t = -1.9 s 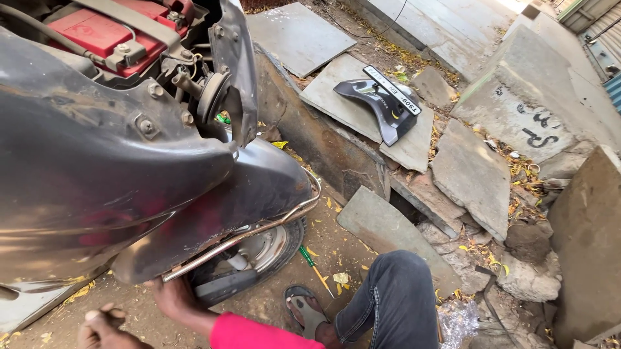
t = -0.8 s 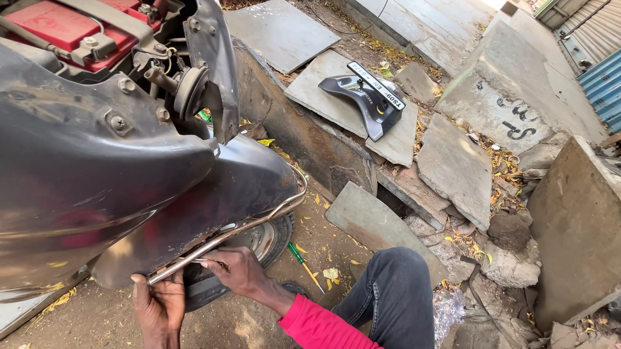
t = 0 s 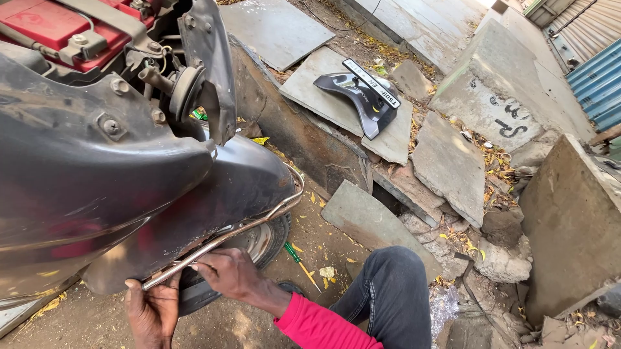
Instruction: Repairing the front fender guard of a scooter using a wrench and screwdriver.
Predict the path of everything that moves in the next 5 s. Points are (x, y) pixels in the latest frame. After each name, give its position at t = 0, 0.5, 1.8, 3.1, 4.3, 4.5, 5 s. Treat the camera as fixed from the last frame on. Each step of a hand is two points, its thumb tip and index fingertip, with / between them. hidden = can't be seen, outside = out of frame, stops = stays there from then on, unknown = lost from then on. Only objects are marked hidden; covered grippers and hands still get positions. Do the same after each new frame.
small steel open-ended wrench: (193, 266) hidden (196, 261) hidden (189, 276) (191, 284) (191, 274)
left hand: (128, 279)/(144, 273) (129, 281)/(143, 282) (135, 274)/(142, 274) (132, 275)/(144, 275) (153, 263)/(154, 261) (164, 258)/(168, 256) (157, 258)/(158, 258)
right hand: (196, 266)/(196, 261) (184, 275)/(183, 271) (200, 265)/(199, 260) (185, 268)/(187, 266) (198, 283)/(193, 283) (198, 291)/(195, 291) (201, 279)/(200, 277)

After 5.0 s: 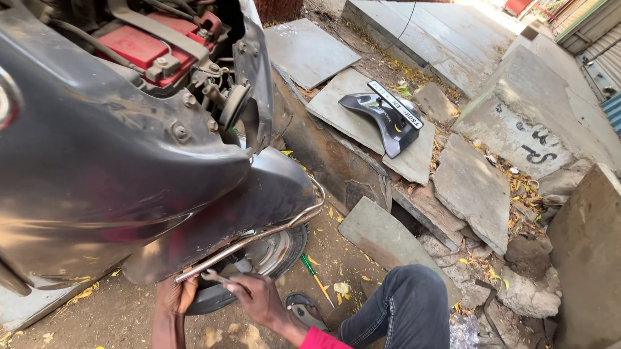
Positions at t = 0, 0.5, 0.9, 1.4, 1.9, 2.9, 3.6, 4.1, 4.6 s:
small steel open-ended wrench: (220, 279) (217, 274) hidden hidden hidden hidden (203, 279) hidden hidden
left hand: (185, 264)/(186, 264) (184, 273)/(184, 266) (181, 273)/(181, 267) (180, 273)/(182, 266) (178, 274)/(181, 269) (174, 268)/(164, 256) (187, 270)/(190, 264) (160, 301)/(162, 295) (135, 297)/(129, 289)
right hand: (229, 285)/(227, 283) (220, 277)/(218, 272) (219, 273)/(218, 272) (220, 270)/(218, 269) (210, 274)/(209, 272) (200, 277)/(196, 276) (207, 286)/(199, 286) (166, 285)/(160, 291) outside

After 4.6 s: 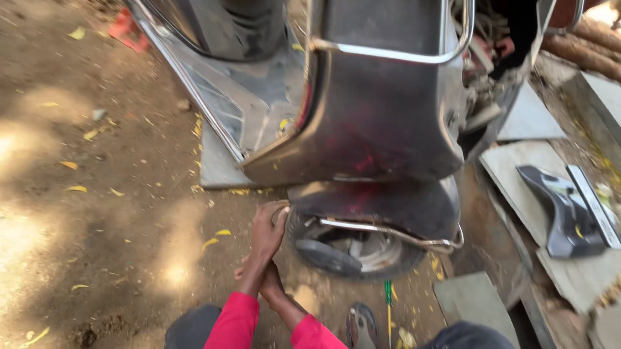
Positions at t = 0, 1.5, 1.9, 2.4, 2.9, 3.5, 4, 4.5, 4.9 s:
small steel open-ended wrench: hidden (353, 242) (353, 242) (354, 242) (360, 240) (325, 234) (327, 239) (330, 245) (348, 240)
left hand: (285, 210)/(284, 203) (328, 217)/(330, 212) (329, 218)/(330, 214) (330, 218)/(331, 213) (329, 219)/(329, 213) (319, 218)/(323, 218) (277, 210)/(275, 201) (312, 223)/(316, 224) (324, 216)/(325, 208)
right hand: (257, 259)/(246, 263) (350, 244)/(352, 237) (348, 239)/(349, 233) (352, 243)/(353, 236) (354, 237)/(356, 233) (321, 242)/(322, 240) (283, 204)/(276, 203) (329, 257)/(323, 253) (350, 243)/(347, 237)

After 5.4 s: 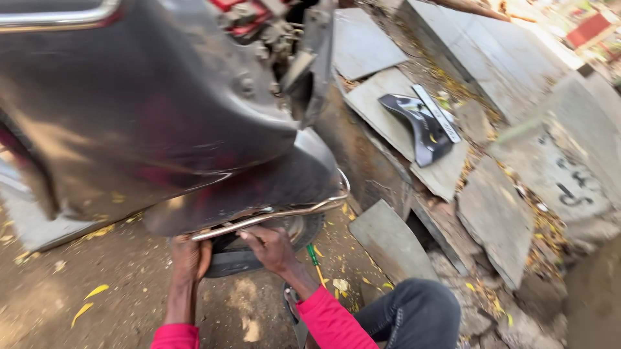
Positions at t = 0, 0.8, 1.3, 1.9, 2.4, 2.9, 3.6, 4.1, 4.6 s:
small steel open-ended wrench: (240, 234) (238, 236) (222, 241) hidden hidden (233, 244) (254, 236) (252, 236) (262, 232)
left hand: (203, 231)/(202, 229) (197, 232)/(194, 227) (192, 236)/(193, 246) (136, 239)/(141, 231) (151, 242)/(143, 235) (203, 231)/(204, 225) (214, 229)/(201, 218) (214, 229)/(201, 216) (216, 225)/(210, 216)
right hand: (245, 233)/(243, 230) (238, 239)/(237, 236) (225, 248)/(224, 254) (215, 264)/(210, 268) (178, 243)/(178, 232) (240, 257)/(237, 250) (257, 238)/(256, 229) (254, 240)/(255, 229) (257, 232)/(256, 226)

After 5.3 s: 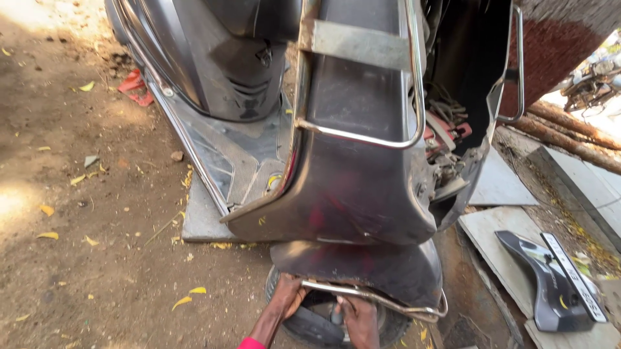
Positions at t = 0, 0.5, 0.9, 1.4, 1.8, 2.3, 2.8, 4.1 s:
small steel open-ended wrench: (339, 298) (335, 296) (325, 297) (321, 302) (311, 296) (304, 296) (339, 302) (357, 302)
left hand: (309, 274)/(310, 264) (311, 278)/(312, 274) (310, 277)/(312, 271) (312, 276)/(312, 271) (308, 279)/(307, 273) (307, 281)/(310, 281) (315, 276)/(313, 268) (318, 281)/(319, 278)
right hand: (341, 300)/(335, 295) (337, 299)/(333, 292) (329, 300)/(324, 299) (317, 305)/(318, 292) (307, 298)/(306, 288) (301, 303)/(303, 292) (343, 313)/(341, 302) (348, 296)/(347, 293)

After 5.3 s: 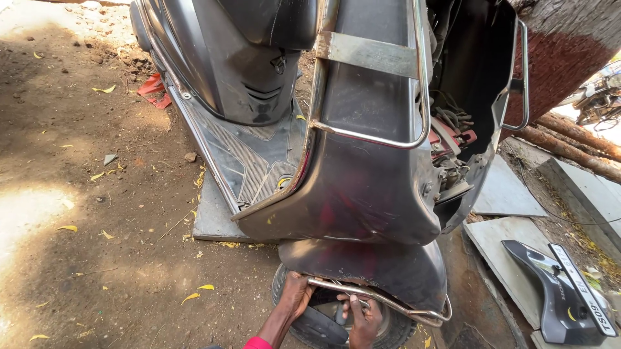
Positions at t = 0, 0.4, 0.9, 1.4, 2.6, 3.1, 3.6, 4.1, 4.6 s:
small steel open-ended wrench: (359, 299) (333, 296) (311, 291) hidden (348, 300) (343, 301) (335, 299) (327, 297) (319, 296)
left hand: (316, 275)/(315, 271) (310, 274)/(307, 275) (284, 246)/(279, 239) (279, 251)/(275, 243) (309, 281)/(307, 276) (307, 279)/(306, 274) (279, 244)/(277, 241) (277, 251)/(276, 247) (300, 270)/(302, 268)
right hand: (356, 296)/(353, 292) (337, 300)/(336, 296) (311, 297)/(307, 294) (274, 260)/(275, 256) (349, 300)/(347, 298) (345, 303)/(342, 301) (342, 300)/(336, 302) (281, 265)/(285, 259) (320, 313)/(321, 303)

